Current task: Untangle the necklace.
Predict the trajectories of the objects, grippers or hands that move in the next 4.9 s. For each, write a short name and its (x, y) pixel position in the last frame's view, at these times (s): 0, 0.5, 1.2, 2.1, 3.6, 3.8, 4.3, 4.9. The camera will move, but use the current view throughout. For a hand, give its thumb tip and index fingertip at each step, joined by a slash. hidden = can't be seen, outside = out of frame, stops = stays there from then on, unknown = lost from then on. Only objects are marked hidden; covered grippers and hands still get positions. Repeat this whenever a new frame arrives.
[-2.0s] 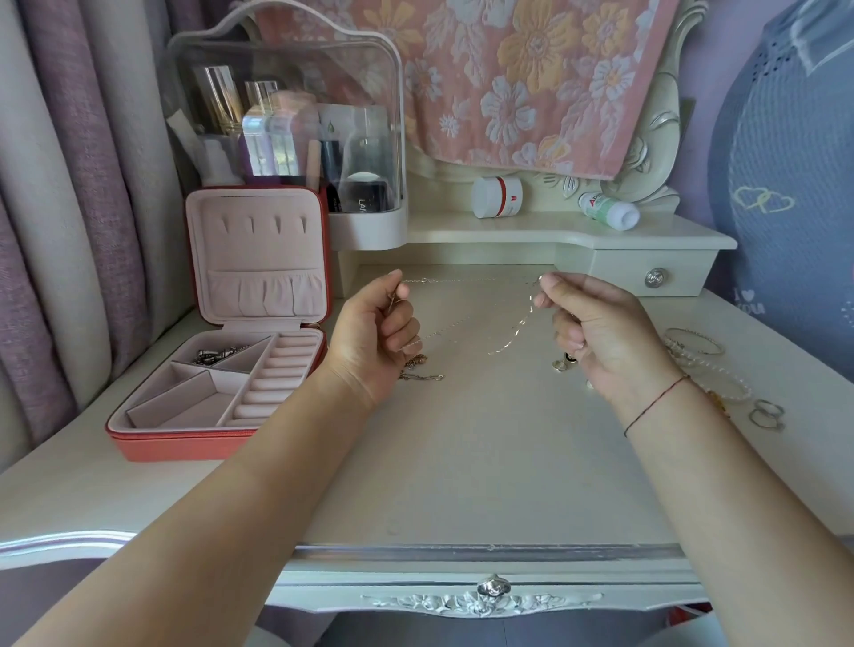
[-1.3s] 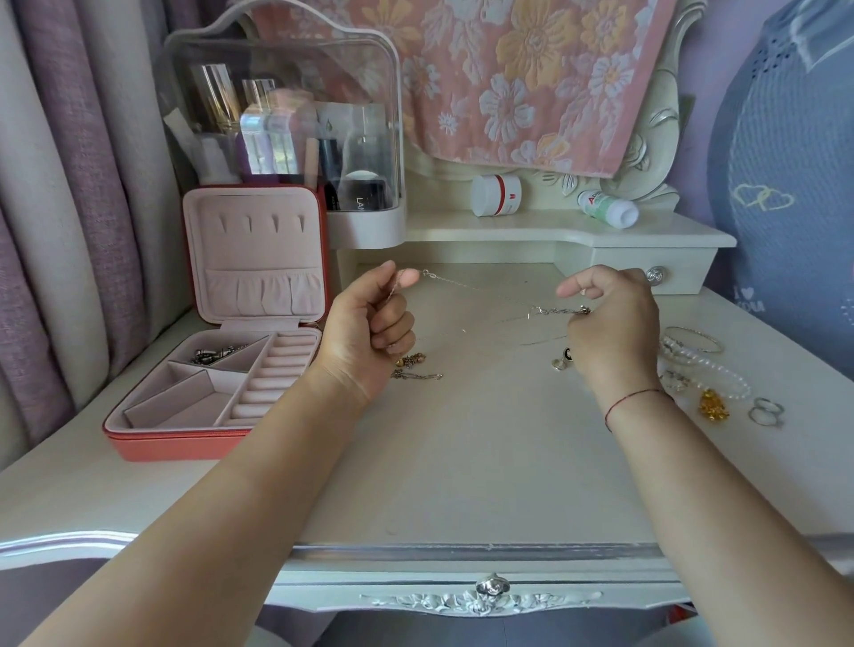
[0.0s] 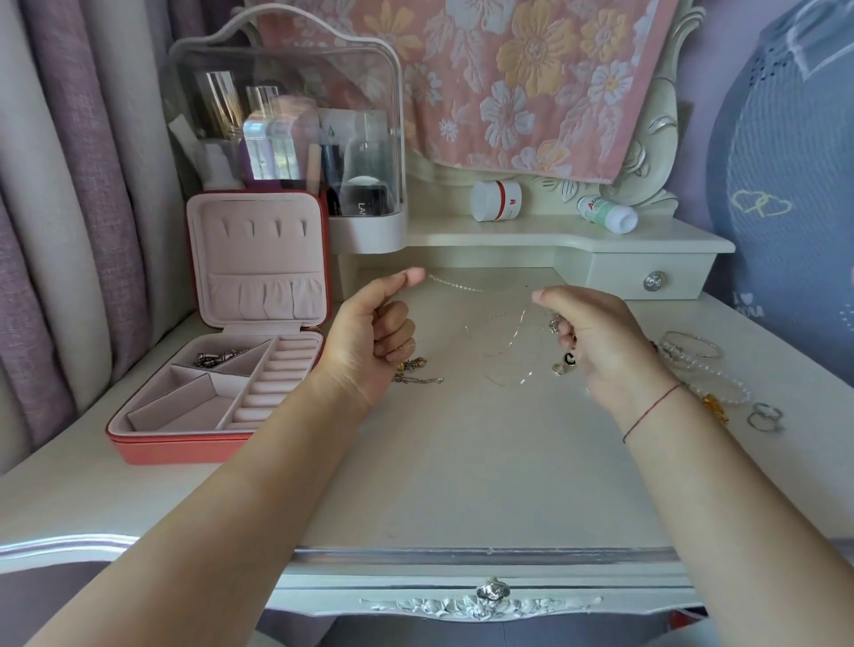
thin silver chain necklace with pendant: (507, 327) (499, 318) (513, 335) (494, 355) (507, 341) (507, 337) (495, 344) (501, 330)
left hand: (404, 282)/(424, 279) (412, 290)/(426, 291) (434, 310)/(441, 329) (493, 347)/(496, 342) (491, 374)/(498, 378) (487, 353)/(492, 361) (436, 299)/(426, 313) (428, 303)/(415, 317)
right hand: (532, 293)/(539, 300) (545, 278)/(555, 288) (521, 293)/(512, 300) (499, 313)/(487, 294) (520, 291)/(516, 301) (529, 286)/(524, 292) (534, 279)/(539, 285) (567, 268)/(558, 276)

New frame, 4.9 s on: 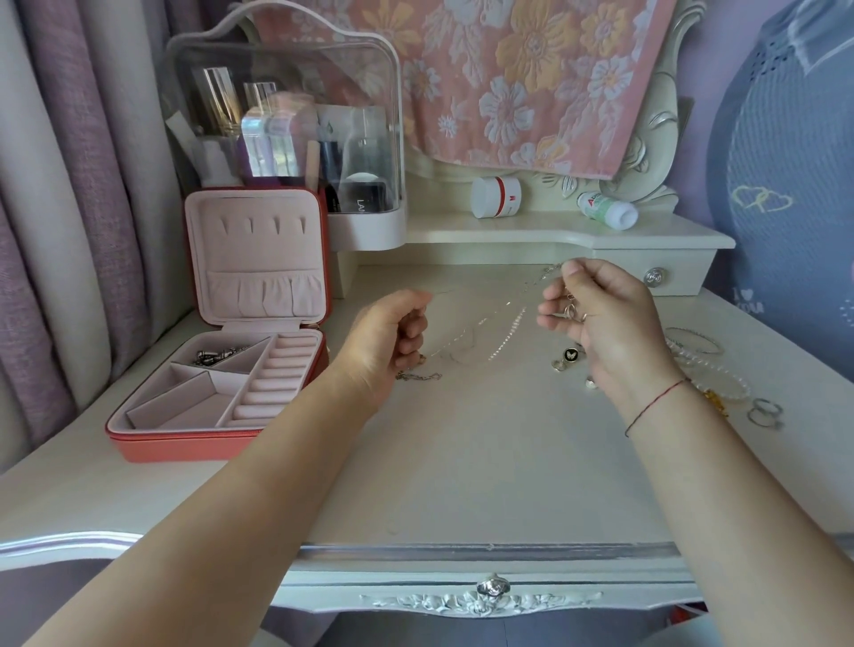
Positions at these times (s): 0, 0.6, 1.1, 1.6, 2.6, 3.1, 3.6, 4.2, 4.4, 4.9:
thin silver chain necklace with pendant: (500, 327) (502, 315) (506, 327) (496, 313) (485, 356) (480, 358) (478, 358) (483, 355) (482, 356) (482, 368)
left hand: (427, 300)/(415, 314) (433, 301)/(417, 315) (429, 300)/(416, 313) (430, 297)/(422, 324) (483, 326)/(484, 324) (483, 323)/(489, 323) (474, 315)/(479, 327) (478, 318)/(488, 325) (483, 329)/(487, 328) (490, 322)/(488, 328)
right hand: (566, 264)/(558, 272) (572, 261)/(561, 269) (561, 267)/(557, 273) (564, 264)/(564, 271) (488, 304)/(490, 312) (489, 306)/(488, 318) stops

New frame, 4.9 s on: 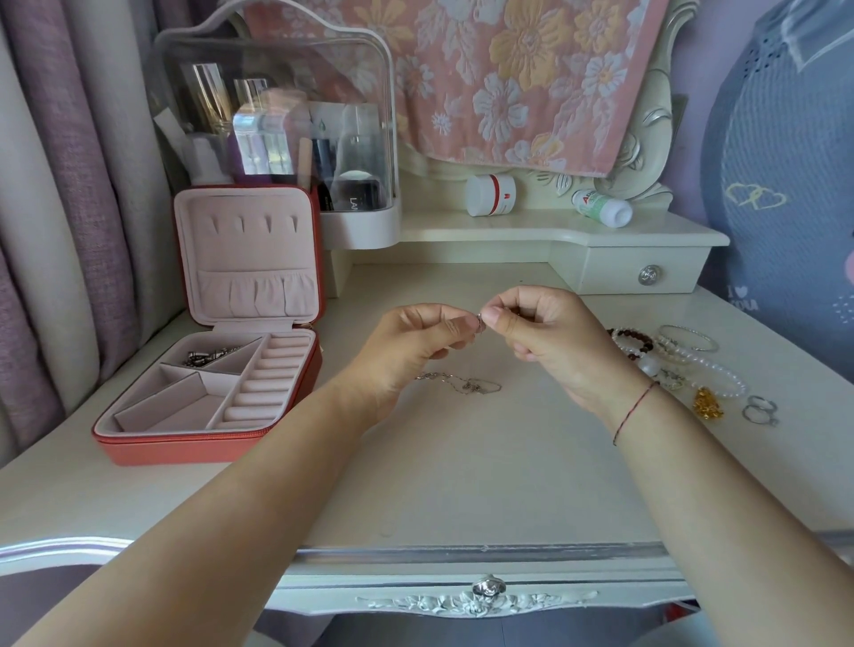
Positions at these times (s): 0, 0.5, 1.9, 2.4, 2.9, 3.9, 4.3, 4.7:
thin silver chain necklace with pendant: (476, 367) (472, 375) (492, 349) (477, 332) (496, 335) (482, 319) (486, 323) (509, 335)
left hand: (484, 321)/(483, 327) (473, 335)/(479, 346) (433, 319)/(437, 325) (450, 325)/(459, 337) (441, 305)/(438, 313) (387, 304)/(388, 326) (379, 301)/(364, 330) (436, 318)/(432, 337)
right hand: (484, 309)/(481, 318) (475, 322)/(474, 326) (517, 292)/(533, 301) (534, 266)/(534, 281) (534, 260)/(543, 279) (548, 252)/(545, 294) (569, 239)/(559, 293) (542, 247)/(538, 292)

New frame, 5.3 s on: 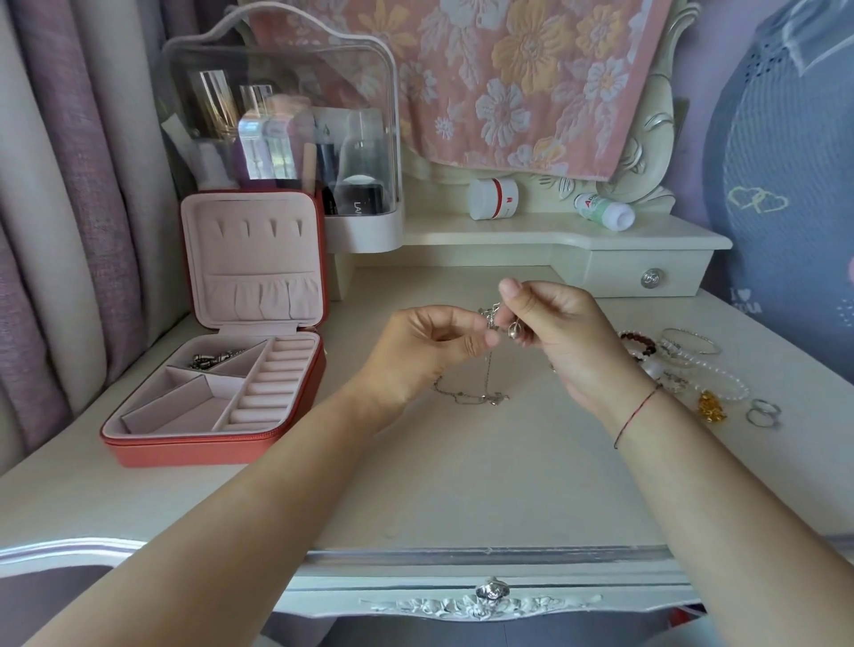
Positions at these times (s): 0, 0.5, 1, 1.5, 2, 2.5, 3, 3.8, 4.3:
thin silver chain necklace with pendant: (490, 354) (487, 357) (486, 367) (487, 363) (489, 357) (483, 357) (474, 363) (479, 359) (480, 346)
left hand: (494, 341)/(490, 331) (483, 318)/(486, 329) (444, 311)/(446, 323) (462, 315)/(475, 321) (490, 353)/(495, 353) (476, 323)/(483, 330) (470, 315)/(473, 330) (482, 346)/(471, 349) (472, 337)/(481, 333)
right hand: (504, 278)/(497, 318) (481, 310)/(485, 328) (485, 315)/(485, 326) (497, 314)/(491, 304) (511, 301)/(511, 289) (483, 328)/(482, 318) (476, 331)/(470, 333) (488, 322)/(477, 322) (503, 298)/(501, 295)

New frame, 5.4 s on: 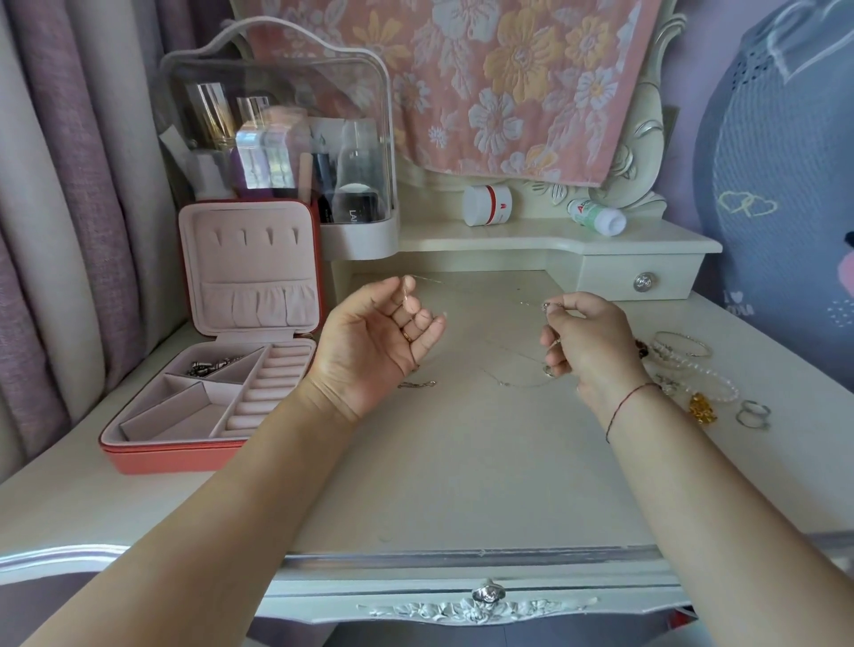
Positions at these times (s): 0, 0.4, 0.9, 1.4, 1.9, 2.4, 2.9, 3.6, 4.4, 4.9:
thin silver chain necklace with pendant: (500, 340) (514, 363) (519, 330) (515, 341) (497, 370) (475, 380) (488, 359) (471, 363) (471, 377) (475, 386)
left hand: (406, 283)/(417, 287) (431, 293)/(472, 300) (446, 341)/(460, 319) (437, 304)/(461, 328) (472, 318)/(481, 328) (474, 330)/(484, 335) (467, 326)/(479, 339) (439, 295)/(440, 323) (443, 303)/(447, 332) (487, 357)/(490, 349)
right hand: (551, 307)/(542, 303) (573, 286)/(563, 279) (594, 262)/(589, 258) (551, 263)/(545, 260) (493, 301)/(481, 302) (478, 320)/(480, 324) (494, 289)/(493, 323) (473, 334)/(461, 341) (471, 337)/(468, 339) (471, 330)/(473, 332)

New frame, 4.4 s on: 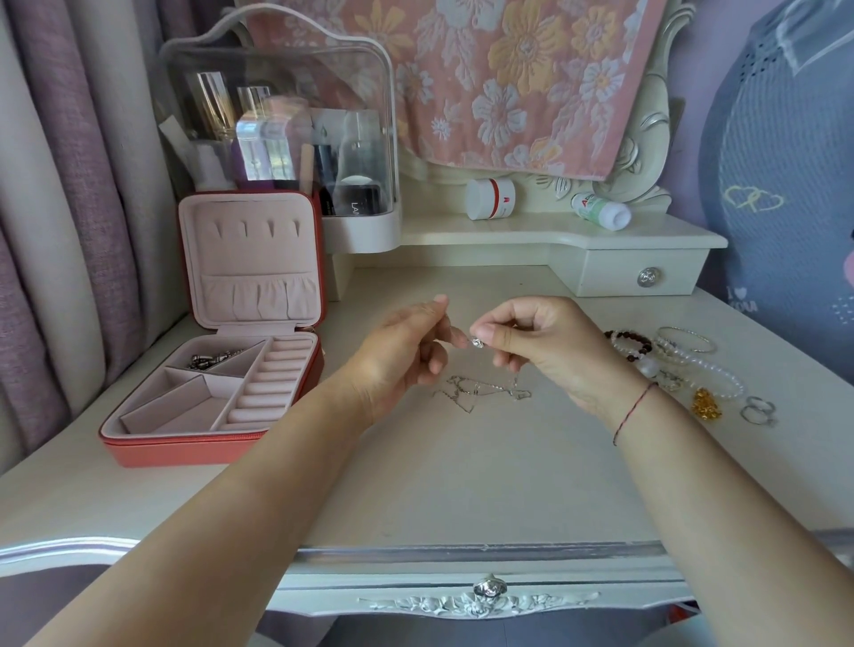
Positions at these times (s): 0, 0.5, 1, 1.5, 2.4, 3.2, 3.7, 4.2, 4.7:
thin silver chain necklace with pendant: (474, 371) (478, 380) (476, 360) (466, 360) (470, 355) (473, 360) (476, 361) (479, 335) (468, 349)
left hand: (446, 296)/(450, 326) (491, 351)/(493, 343) (477, 323)/(479, 339) (449, 320)/(454, 330) (451, 307)/(451, 320) (467, 296)/(454, 320) (493, 343)/(492, 337) (462, 319)/(463, 338) (428, 277)/(437, 293)
right hand: (474, 331)/(471, 333) (475, 324)/(476, 325) (478, 314)/(477, 325) (481, 317)/(474, 331) (479, 326)/(483, 316) (482, 308)/(483, 315) (508, 289)/(503, 302) (597, 231)/(589, 253) (640, 226)/(630, 240)

